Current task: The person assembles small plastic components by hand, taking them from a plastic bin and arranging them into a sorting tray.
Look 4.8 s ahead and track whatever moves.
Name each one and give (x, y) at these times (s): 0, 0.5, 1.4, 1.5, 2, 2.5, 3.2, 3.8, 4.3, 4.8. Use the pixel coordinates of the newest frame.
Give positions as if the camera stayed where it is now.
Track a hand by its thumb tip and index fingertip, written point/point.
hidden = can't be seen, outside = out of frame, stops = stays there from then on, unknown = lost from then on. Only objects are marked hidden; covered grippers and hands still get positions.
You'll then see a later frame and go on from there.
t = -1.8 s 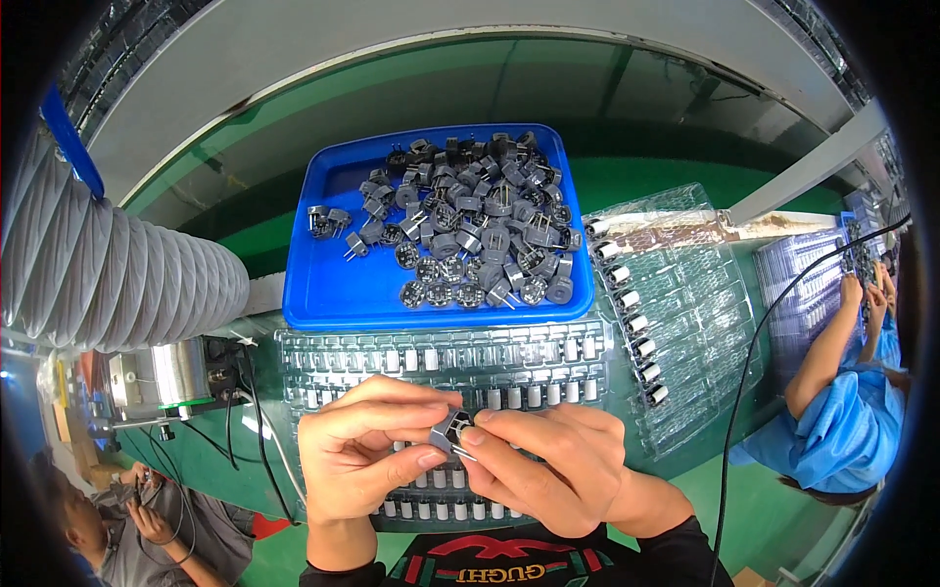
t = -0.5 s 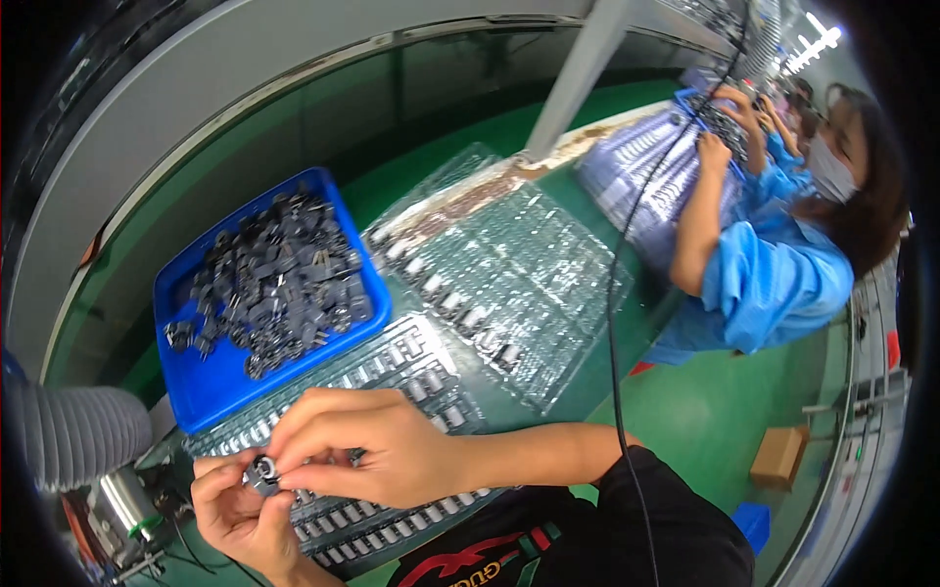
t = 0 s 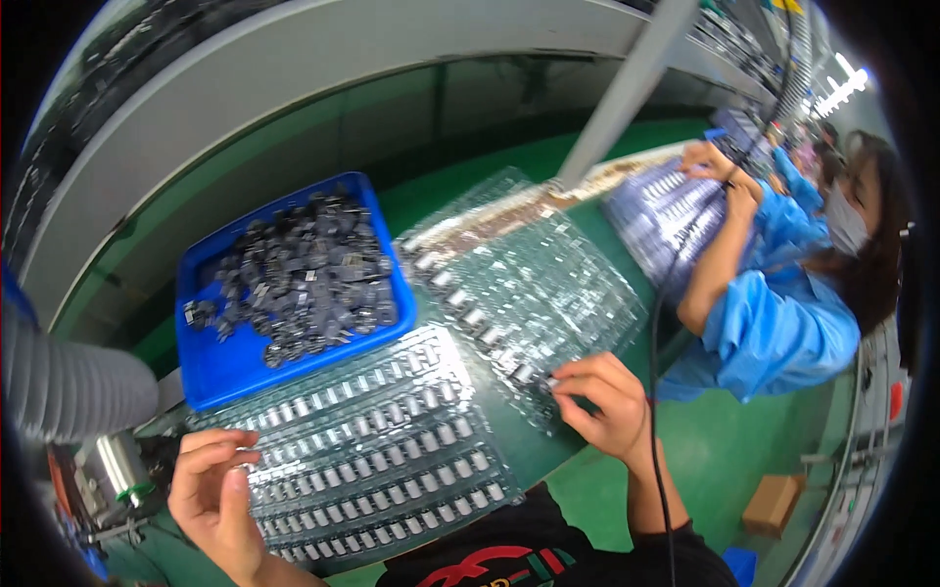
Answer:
gray round two-pin plug: hidden (232, 327) (256, 467) (266, 471) (276, 467) (274, 413) (297, 430) (332, 447) (336, 438) (309, 469)
small white cylindrical component: hidden hidden hidden hidden hidden hidden (350, 423) (341, 452) (346, 443) hidden
left hand: (238, 472)/(229, 445) (227, 364)/(217, 339) (267, 478)/(244, 442) (278, 480)/(255, 447) (290, 478)/(270, 454) (279, 434)/(248, 387) (275, 446)/(276, 402) (322, 470)/(316, 426) (330, 458)/(321, 420) (323, 491)/(269, 456)
right hand: (565, 397)/(564, 388) (564, 399)/(564, 388) (548, 409)/(555, 391) (540, 419)/(547, 394) (523, 424)/(527, 392) (383, 426)/(384, 424) (356, 447)/(342, 407) (354, 471)/(340, 435) (362, 455)/(346, 425) (342, 488)/(311, 439)

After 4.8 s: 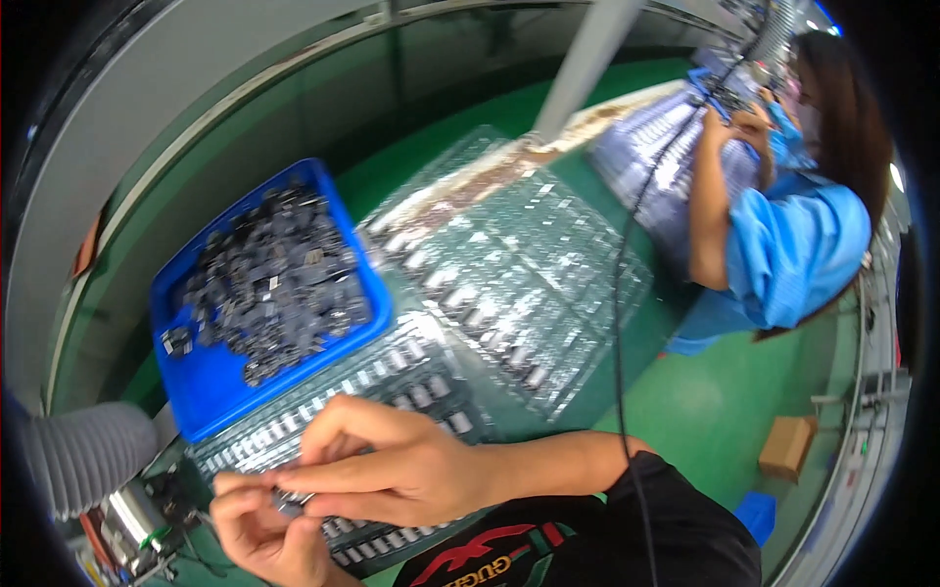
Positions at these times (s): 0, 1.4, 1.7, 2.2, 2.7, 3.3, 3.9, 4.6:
gray round two-pin plug: (289, 500) hidden (552, 396) stops
gray round two-pin plug: hidden hidden hidden hidden (193, 355) (251, 468) (279, 472) (294, 469)
small white cylindrical component: hidden hidden hidden hidden hidden (308, 423) (331, 484) (323, 488)
left hand: (311, 517)/(254, 488) (491, 501)/(496, 462) (281, 438)/(268, 404) (169, 350)/(169, 322) (205, 408)/(197, 389) (227, 491)/(224, 415) (250, 497)/(251, 461) (273, 498)/(260, 457)
right hand: (325, 517)/(280, 474) (529, 448)/(524, 404) (390, 441)/(392, 433) (361, 431)/(369, 423) (352, 449)/(360, 441) (322, 446)/(282, 404) (340, 501)/(316, 462) (333, 496)/(310, 473)

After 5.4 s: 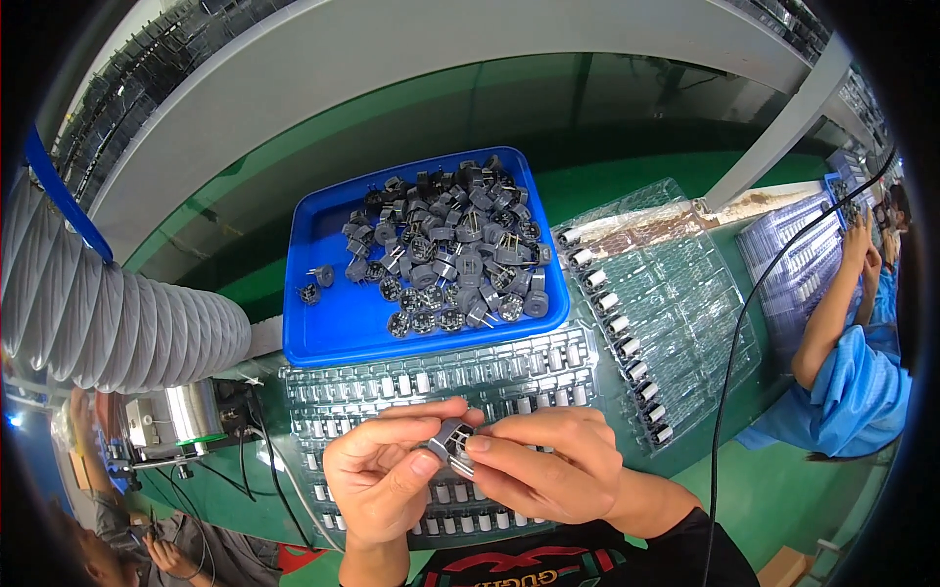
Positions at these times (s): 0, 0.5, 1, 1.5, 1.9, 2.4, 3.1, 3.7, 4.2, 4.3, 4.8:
gray round two-pin plug: (451, 439) (452, 432) (445, 432) (447, 440) (447, 431) (434, 418) (502, 417) (495, 433) (471, 418) (525, 369) (613, 221)
small white cylindrical component: (464, 461) (462, 451) (458, 453) (459, 458) (459, 449) (447, 428) hidden hidden hidden hidden hidden
left hand: (425, 462)/(430, 422) (437, 455)/(428, 414) (428, 455)/(427, 410) (426, 458)/(427, 417) (426, 453)/(424, 415) (419, 436)/(397, 388) (494, 452)/(473, 425) (480, 441)/(471, 391) (453, 427)/(451, 397) (473, 428)/(466, 399) (507, 434)/(513, 417)
right hand: (477, 460)/(473, 438) (485, 454)/(478, 426) (478, 458)/(475, 425) (477, 461)/(477, 433) (488, 452)/(479, 426) (456, 456)/(457, 409) (526, 429)/(514, 403) (525, 450)/(513, 416) (509, 434)/(495, 417) (547, 381)/(534, 369) (625, 213)/(619, 206)

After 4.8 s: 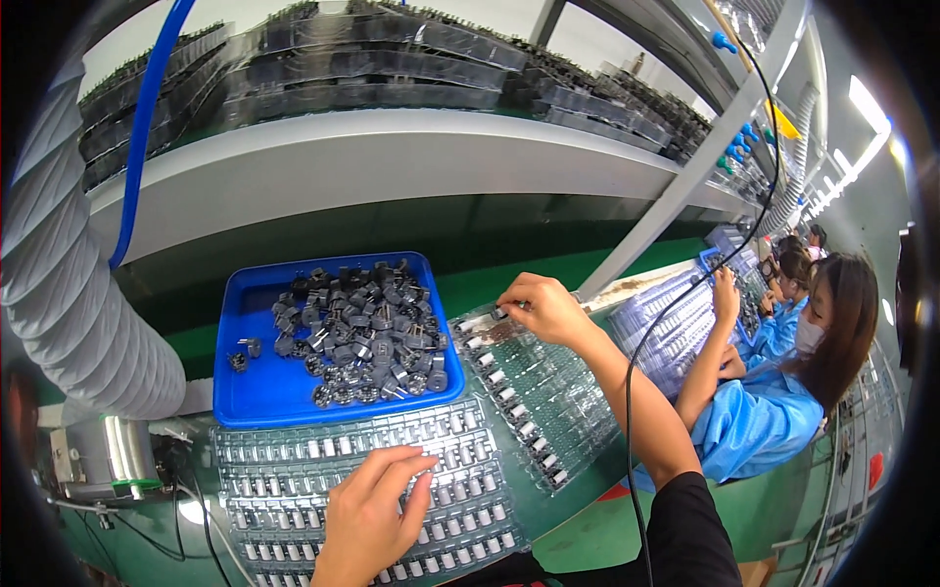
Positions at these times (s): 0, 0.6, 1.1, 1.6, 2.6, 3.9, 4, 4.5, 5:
gray round two-pin plug: (238, 361) (238, 361) (238, 361) (237, 353) (281, 471) hidden hidden hidden (355, 466)
left hand: (425, 481)/(429, 466) (401, 495)/(400, 476) (266, 473)/(257, 453) (243, 380)/(245, 343) (295, 483)/(293, 454) (307, 466)/(305, 452) (304, 463)/(298, 451) (297, 452)/(284, 450) (398, 465)/(380, 455)
right hand: (508, 308)/(504, 302) (501, 316)/(497, 306) (498, 371)/(493, 333) (399, 495)/(386, 474) (391, 513)/(383, 496) (378, 509)/(364, 467) (377, 507)/(364, 466) (372, 508)/(362, 466) (403, 490)/(407, 444)

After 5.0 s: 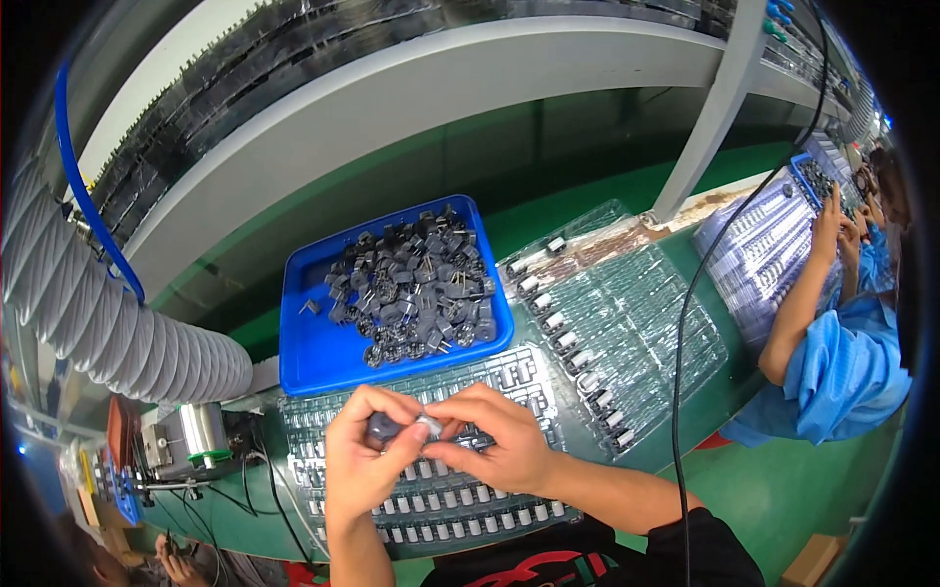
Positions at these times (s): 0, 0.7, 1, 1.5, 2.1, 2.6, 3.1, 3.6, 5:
gray round two-pin plug: (383, 429) (391, 397) (386, 399) (393, 404) (414, 427) (420, 438) (427, 431) (459, 420) hidden
small white cylindrical component: (429, 429) (450, 399) (446, 407) (437, 419) (431, 442) (427, 451) (436, 445) (496, 413) hidden
left hand: (425, 427)/(404, 417) (368, 390)/(391, 363) (362, 402)/(380, 372) (354, 410)/(369, 391) (395, 446)/(392, 436) (399, 453)/(394, 448) (415, 445)/(399, 441) (455, 447)/(450, 425) (458, 459)/(448, 407)
right hand: (428, 452)/(427, 407) (461, 409)/(447, 367) (451, 424)/(435, 389) (440, 442)/(438, 400) (444, 454)/(435, 432) (444, 466)/(431, 445) (447, 452)/(440, 433) (475, 430)/(478, 408) (473, 474)/(466, 449)

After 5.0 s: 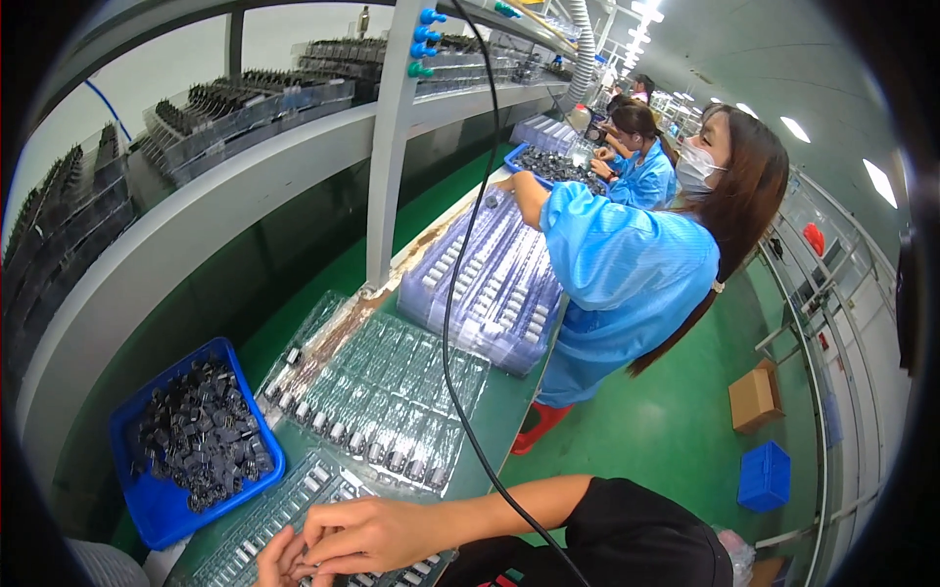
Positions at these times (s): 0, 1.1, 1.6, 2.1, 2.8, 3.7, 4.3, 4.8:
left hand: (322, 561)/(283, 524) (329, 542)/(306, 522) (326, 544)/(305, 523) (179, 538)/(167, 507) (194, 531)/(181, 526) (225, 470)/(213, 446) (216, 481)/(204, 459) (200, 480)/(194, 465)
right hand: (330, 566)/(308, 550) (317, 345)/(314, 341) (321, 353)/(327, 351) (330, 492)/(309, 478) (311, 509)/(290, 482) (316, 513)/(294, 483) (323, 500)/(305, 481) (319, 498)/(305, 483)

